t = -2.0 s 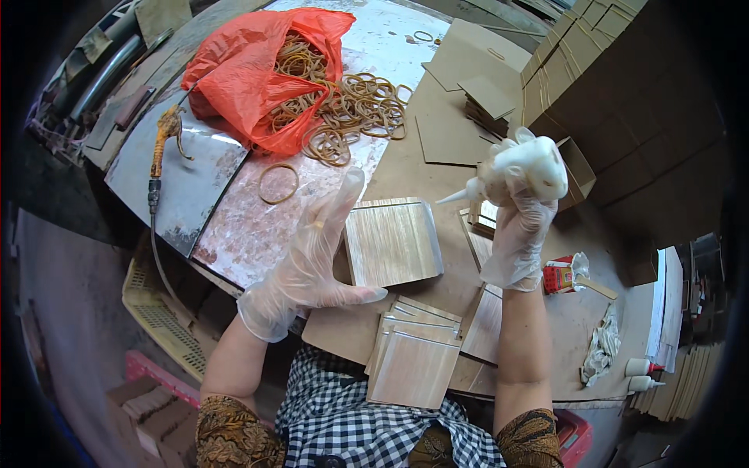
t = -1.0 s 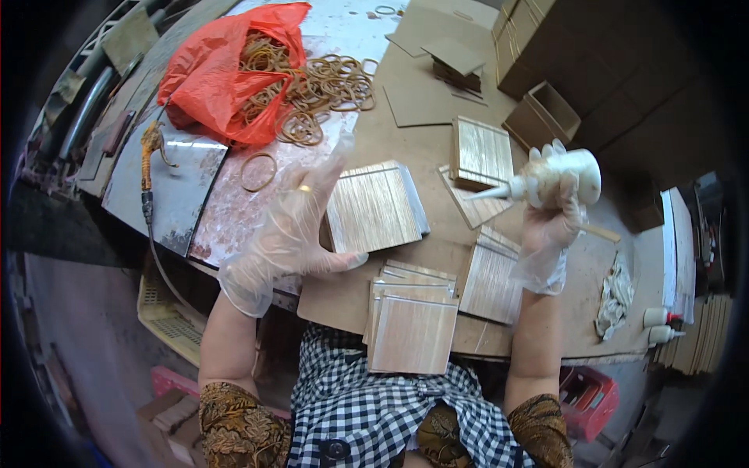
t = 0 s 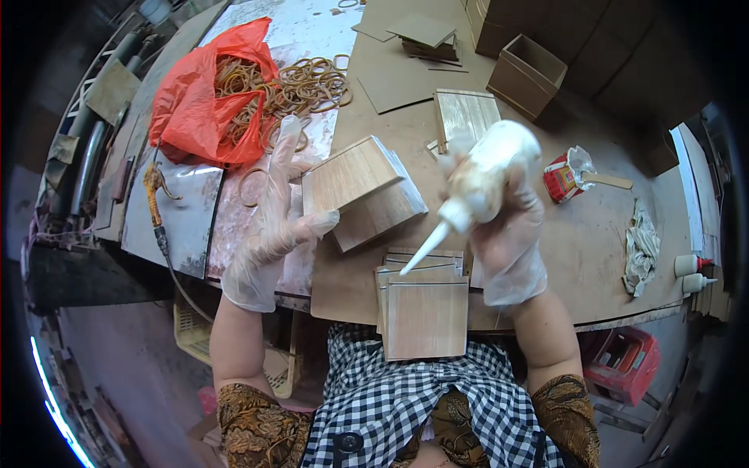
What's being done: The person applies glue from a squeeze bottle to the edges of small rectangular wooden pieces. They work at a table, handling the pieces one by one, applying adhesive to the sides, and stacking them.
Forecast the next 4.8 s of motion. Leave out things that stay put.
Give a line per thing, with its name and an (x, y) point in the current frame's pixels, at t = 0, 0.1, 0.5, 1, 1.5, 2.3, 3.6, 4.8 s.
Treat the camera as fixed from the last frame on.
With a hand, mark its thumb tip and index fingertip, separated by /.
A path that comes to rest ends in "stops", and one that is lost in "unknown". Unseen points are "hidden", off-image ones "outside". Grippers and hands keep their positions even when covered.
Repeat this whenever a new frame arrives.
white squeeze glue bottle: (491, 171) (478, 181) (439, 208) (616, 246) (601, 239) (604, 244) stops
grooved wooden panel: (351, 178) (347, 171) (340, 170) (332, 172) (356, 168) (442, 205) (310, 212) hidden
grooved wooden panel: hidden hidden hidden hidden hidden (463, 213) (459, 216) (441, 231)
left hand: (339, 228)/(294, 131) (334, 221)/(288, 131) (324, 219)/(274, 137) (305, 221)/(262, 142) (314, 231)/(278, 139) (426, 278)/(347, 171) (315, 275)/(259, 199) (383, 275)/(376, 223)
right hand: (526, 166)/(472, 141) (516, 174)/(459, 147) (471, 202)/(423, 166) (636, 252)/(619, 219) (612, 246)/(602, 218) (435, 265)/(439, 161) (507, 237)/(475, 206) (500, 285)/(470, 218)

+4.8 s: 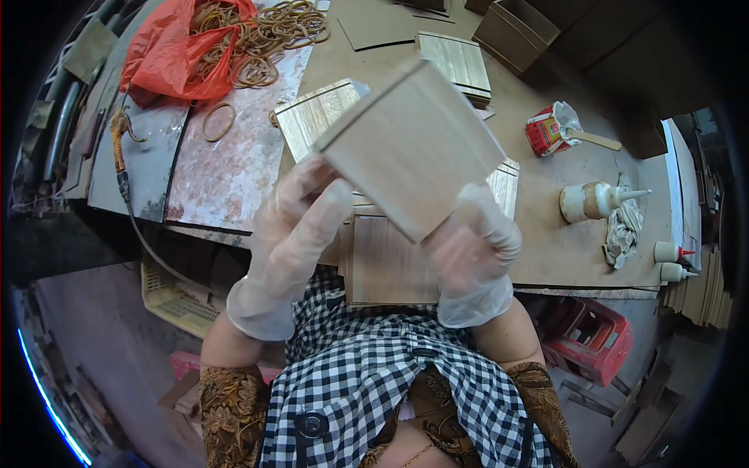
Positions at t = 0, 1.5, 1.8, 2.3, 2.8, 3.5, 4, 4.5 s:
white squeeze glue bottle: (586, 201) (616, 224) (638, 263) (613, 250) (598, 237) (598, 237) (608, 238) (619, 240)
grooved wooden panel: (412, 150) (519, 243) (542, 259) (533, 255) stops
left hand: (344, 197)/(339, 145) (516, 229)/(505, 235) (537, 251)/(523, 245) (506, 297)/(530, 273) stops
right hand: (481, 212)/(445, 142) (626, 240)/(616, 203) (642, 292)/(640, 247) (609, 270)/(609, 211) (587, 260)/(593, 205) (586, 252)/(595, 207) (600, 246)/(610, 213) (613, 245)/(623, 222)

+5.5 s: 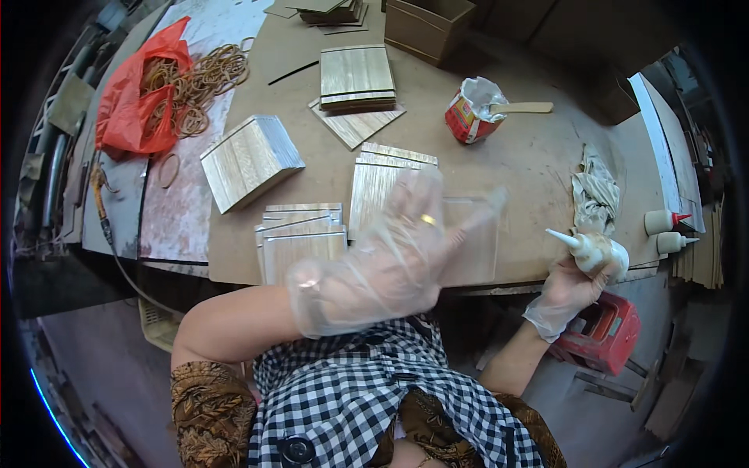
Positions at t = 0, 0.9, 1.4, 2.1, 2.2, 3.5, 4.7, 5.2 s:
white squeeze glue bottle: (598, 255) (580, 228) (348, 57) (220, 85) (219, 86) (274, 44) (526, 93) (500, 80)
grooved wooden panel: (466, 240) (379, 168) stops
grooved wooden panel: (241, 164) (241, 164) (241, 164) (241, 164) (241, 164) (241, 164) (310, 82) (317, 76)
left hand: (427, 269)/(489, 197) (244, 225)/(230, 118) (247, 229)/(212, 127) (252, 234)/(189, 140) (253, 233)/(188, 137) (252, 219)/(196, 140) (312, 132)/(264, 26) (236, 204)/(212, 103)
right hand: (613, 271)/(606, 238) (597, 244)/(583, 208) (340, 50)/(351, 29) (203, 104)/(217, 62) (202, 107)/(216, 66) (253, 55)/(270, 28) (561, 93)/(539, 66) (527, 74)/(503, 50)

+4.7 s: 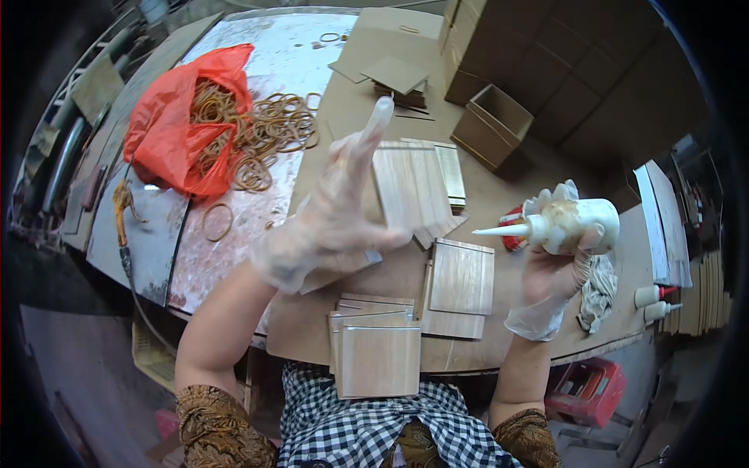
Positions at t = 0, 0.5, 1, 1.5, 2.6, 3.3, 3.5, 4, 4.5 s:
white squeeze glue bottle: (573, 226) (563, 221) (339, 161) (312, 168) (411, 138) (551, 219) (555, 229) (547, 233) (527, 247)
grooved wooden panel: (334, 267) (334, 267) (334, 267) (334, 267) (334, 267) (325, 250) (324, 247) (323, 251) (327, 241)
left hand: (403, 234)/(381, 116) (308, 284)/(291, 170) (317, 306)/(267, 206) (318, 303)/(269, 206) (322, 309)/(280, 207) (321, 292)/(305, 193) (309, 293)/(282, 197) (307, 301)/(279, 203) (305, 296)/(267, 185)
right hand: (602, 236)/(584, 197) (588, 229)/(565, 188) (321, 174)/(337, 127) (297, 186)/(312, 140) (407, 136)/(413, 113) (569, 221)/(556, 182) (576, 232)/(559, 194) (568, 234)/(549, 202) (562, 246)/(525, 213)

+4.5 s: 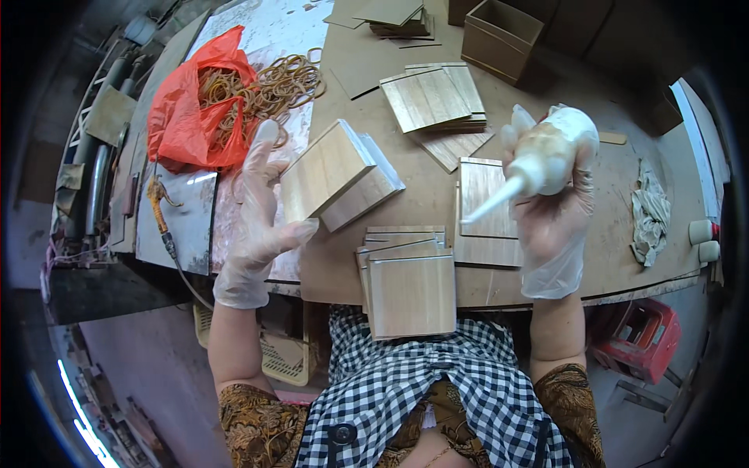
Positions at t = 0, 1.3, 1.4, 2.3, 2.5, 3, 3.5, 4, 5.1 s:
white squeeze glue bottle: (554, 152) (606, 205) (606, 205) (606, 205) (606, 205) (606, 205) (603, 198) (475, 246) (486, 197)
grooved wooden panel: (326, 172) (438, 217) (450, 219) (402, 78) (397, 106) (390, 216) (406, 279) (408, 284) (410, 286)
grooved wooden panel: hidden (477, 234) (466, 225) (448, 117) (432, 119) stops
left hand: (315, 231)/(272, 138) (412, 295)/(374, 143) (419, 301)/(371, 143) (412, 118)/(340, 50) (395, 163)/(324, 60) (370, 279)/(322, 167) (380, 327)/(376, 229) (390, 343)/(364, 238) (390, 338)/(377, 236)
right hand: (594, 148)/(546, 116) (475, 286)/(479, 170) (467, 277)/(472, 160) (473, 149)/(461, 132) (475, 146)/(454, 145) (618, 218)/(563, 163) (618, 205)/(596, 173) (514, 253)/(509, 161) (545, 205)/(530, 133)

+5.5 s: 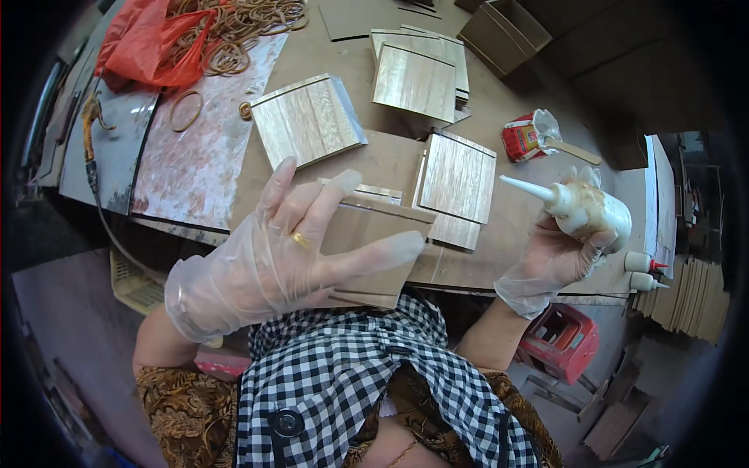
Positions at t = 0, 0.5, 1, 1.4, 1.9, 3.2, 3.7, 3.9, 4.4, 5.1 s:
white squeeze glue bottle: (588, 214) (597, 232) (585, 212) (585, 210) (409, 203) (415, 194) (455, 192) (480, 198) (576, 240) (574, 220)
grooved wooden panel: (374, 248) (459, 185) (455, 177) (455, 177) (455, 177) (455, 177) (455, 177) (455, 177) (455, 177) hidden
grooved wooden panel: (415, 82) (415, 82) (415, 84) (409, 171) (356, 255) (354, 255) (357, 256) (359, 256) (361, 261) (449, 195)
left hand: (321, 285)/(396, 247) (430, 226)/(488, 117) (381, 114)/(426, 24) (364, 216)/(432, 78) (337, 305)/(330, 189) (339, 302)/(322, 188) (336, 301)/(326, 190) (336, 302)/(329, 192) (326, 308)/(344, 185) (307, 190)/(292, 72)
right hand: (608, 244)/(600, 194) (609, 258)/(604, 219) (598, 234)/(581, 196) (598, 237)/(580, 188) (442, 248)/(482, 150) (434, 226)/(476, 163) (478, 212)/(505, 161) (505, 215)/(528, 170) (601, 264)/(591, 230) (598, 247)/(585, 201)

